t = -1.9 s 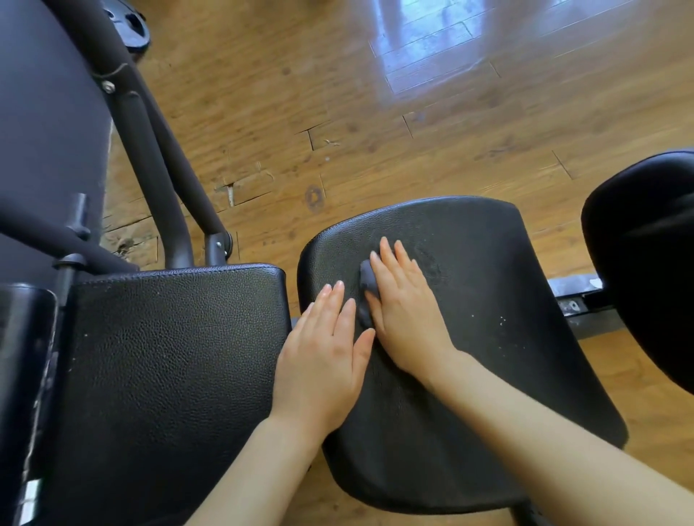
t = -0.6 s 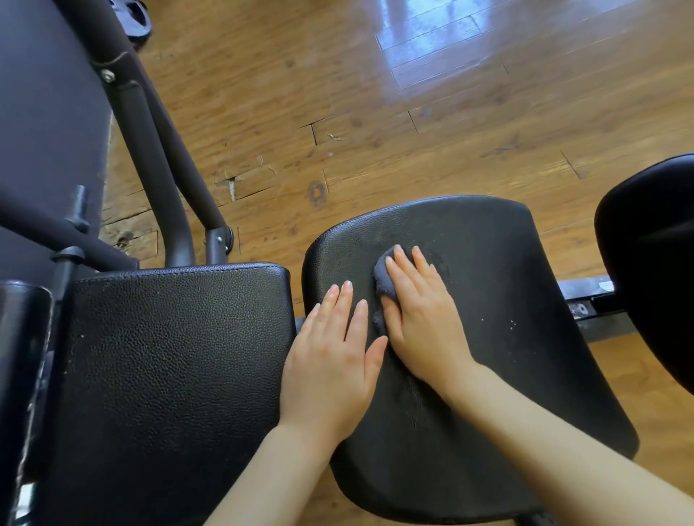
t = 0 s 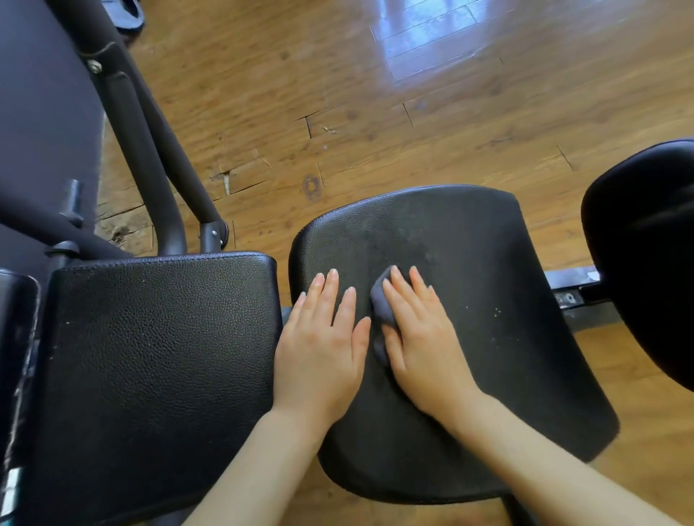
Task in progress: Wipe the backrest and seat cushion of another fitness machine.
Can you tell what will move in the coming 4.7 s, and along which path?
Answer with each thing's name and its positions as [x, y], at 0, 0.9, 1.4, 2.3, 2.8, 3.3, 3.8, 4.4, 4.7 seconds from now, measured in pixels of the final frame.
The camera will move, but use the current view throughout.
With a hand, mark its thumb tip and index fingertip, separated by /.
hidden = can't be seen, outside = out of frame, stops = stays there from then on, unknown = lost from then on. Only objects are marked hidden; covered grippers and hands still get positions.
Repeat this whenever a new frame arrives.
dark gray and blue cleaning cloth: [383, 306] [452, 355] [498, 359] [470, 346] [472, 330] [487, 319] [507, 326] [457, 323] [490, 317]
left hand: [360, 316]/[342, 291] [455, 373]/[434, 343] [497, 360]/[490, 338] [472, 352]/[473, 328] [473, 336]/[472, 314] [486, 333]/[492, 313] [507, 337]/[504, 319] [462, 332]/[461, 316] [485, 332]/[487, 318]
right hand: [389, 326]/[386, 281] [510, 382]/[512, 332] [549, 349]/[554, 316] [552, 353]/[550, 319] [555, 353]/[549, 317] [550, 353]/[549, 317] [562, 355]/[552, 315] [549, 351]/[549, 314] [551, 353]/[550, 316]

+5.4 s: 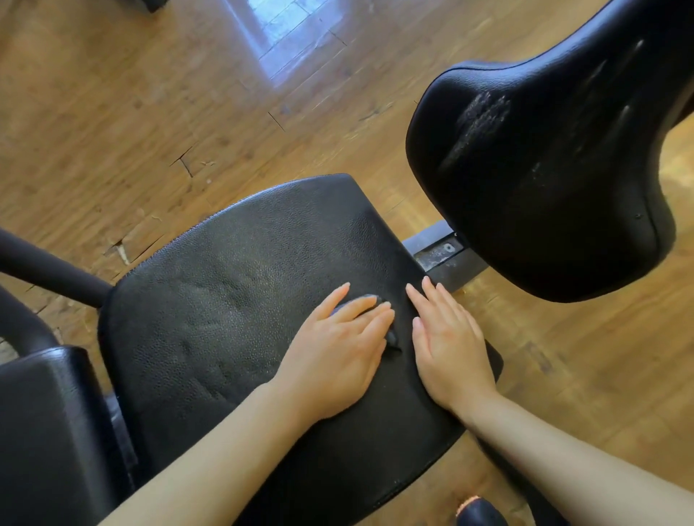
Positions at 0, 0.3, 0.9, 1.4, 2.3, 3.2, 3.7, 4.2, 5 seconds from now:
dark gray and blue cleaning cloth: [372, 322] [309, 418] [333, 413] [318, 420] [380, 387] [321, 310] [368, 304] [338, 283] [451, 189]
left hand: [372, 340]/[376, 318] [304, 441]/[328, 411] [322, 442]/[344, 416] [310, 451]/[333, 416] [381, 415]/[388, 381] [321, 325]/[321, 301] [372, 313]/[363, 286] [338, 286]/[330, 266] [440, 177]/[428, 156]
right hand: [417, 319]/[408, 286] [418, 318]/[410, 283] [418, 320]/[409, 283] [418, 315]/[409, 282] [429, 310]/[425, 273] [426, 313]/[423, 278] [424, 311]/[423, 276] [429, 303]/[432, 264] [537, 140]/[498, 102]

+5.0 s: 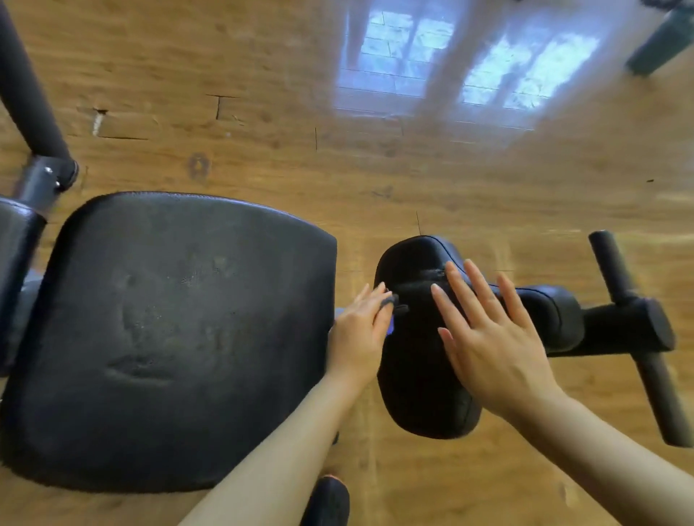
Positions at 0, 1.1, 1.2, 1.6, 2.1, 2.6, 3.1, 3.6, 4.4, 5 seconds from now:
dark gray and blue cleaning cloth: [387, 312] [444, 315] [438, 281] [449, 306] [447, 290] [439, 280] [436, 266] [446, 268] [434, 298] [449, 258]
left hand: [386, 302]/[389, 282] [444, 323]/[441, 296] [435, 284]/[432, 263] [445, 309]/[442, 281] [441, 280]/[432, 257] [433, 269]/[425, 249] [431, 260]/[423, 239] [441, 262]/[432, 240] [435, 299]/[430, 273] [449, 259]/[452, 240]
right hand: [442, 327]/[441, 288] [483, 305]/[482, 283] [482, 308]/[482, 284] [485, 295]/[478, 288] [483, 295]/[480, 286] [484, 294]/[482, 284] [480, 292]/[483, 279] [481, 288]/[481, 274] [479, 308]/[479, 276] [479, 307]/[477, 277]

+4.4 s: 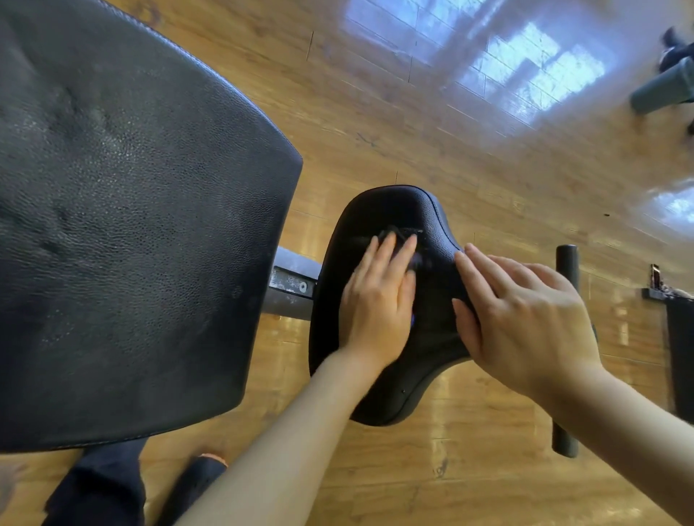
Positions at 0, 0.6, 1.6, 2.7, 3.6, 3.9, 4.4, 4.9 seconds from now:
dark gray and blue cleaning cloth: [403, 266] [437, 223] [372, 293] [373, 241] [435, 251] [419, 296] [409, 275] [387, 260]
left hand: [406, 268]/[408, 234] [437, 223]/[445, 203] [377, 282]/[376, 248] [362, 215]/[355, 194] [431, 219]/[434, 201] [415, 274]/[415, 243] [402, 250]/[400, 223] [373, 234]/[365, 212]
right hand: [460, 293]/[468, 254] [459, 291]/[466, 255] [462, 292]/[467, 255] [459, 287]/[466, 252] [466, 280]/[469, 249] [473, 283]/[473, 249] stops

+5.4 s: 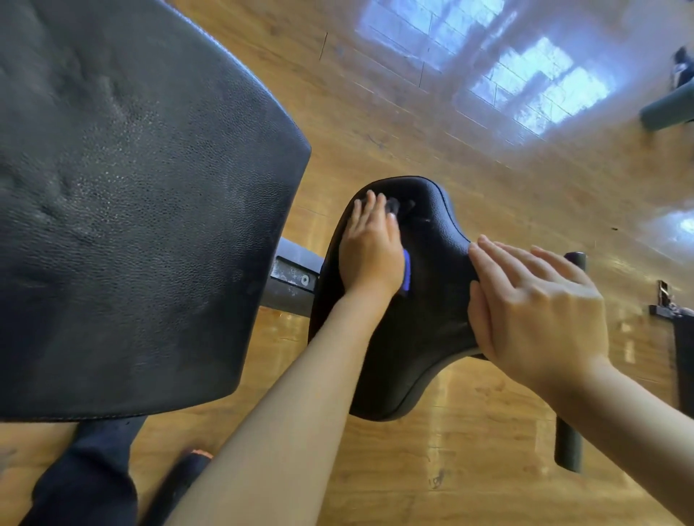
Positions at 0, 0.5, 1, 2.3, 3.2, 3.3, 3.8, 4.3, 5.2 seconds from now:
dark gray and blue cleaning cloth: [396, 241] [411, 258] [414, 279] [432, 262] [435, 270] [420, 255] [396, 244] [384, 239] [368, 237]
left hand: [381, 214]/[372, 192] [402, 253]/[404, 240] [358, 262]/[370, 236] [364, 284]/[370, 236] [366, 285]/[372, 235] [370, 286]/[372, 234] [387, 284]/[365, 240] [379, 295]/[365, 259] [377, 297]/[365, 267]
right hand: [478, 275]/[479, 246] [407, 315]/[399, 260] [390, 314]/[403, 288] [435, 303]/[440, 249] [453, 329]/[451, 277] [425, 293]/[428, 240] [389, 267]/[388, 239] [375, 258]/[356, 220] [358, 257]/[339, 215]

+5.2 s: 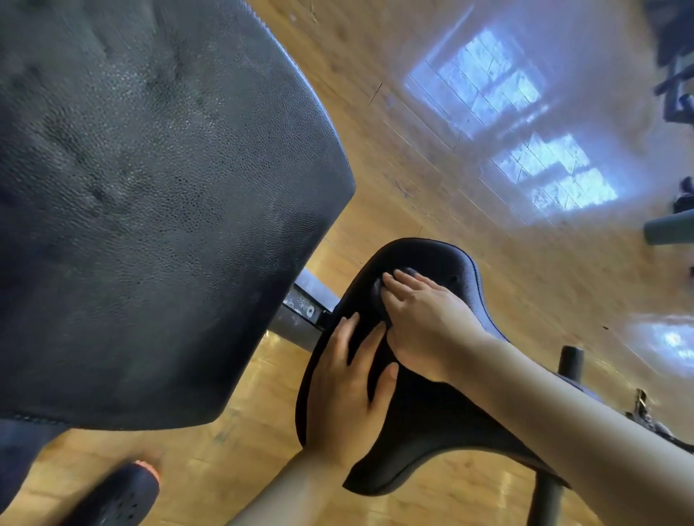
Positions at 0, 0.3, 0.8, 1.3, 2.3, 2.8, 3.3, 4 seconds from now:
dark gray and blue cleaning cloth: [395, 293] [461, 345] [512, 398] [533, 423] [490, 398] [490, 390] [497, 383] [480, 359]
right hand: [381, 310]/[371, 262] [464, 363]/[442, 319] [518, 414]/[471, 360] [559, 441]/[494, 415] [468, 331]/[448, 278] [452, 319]/[447, 263] [475, 383]/[471, 363] [471, 333]/[453, 278]

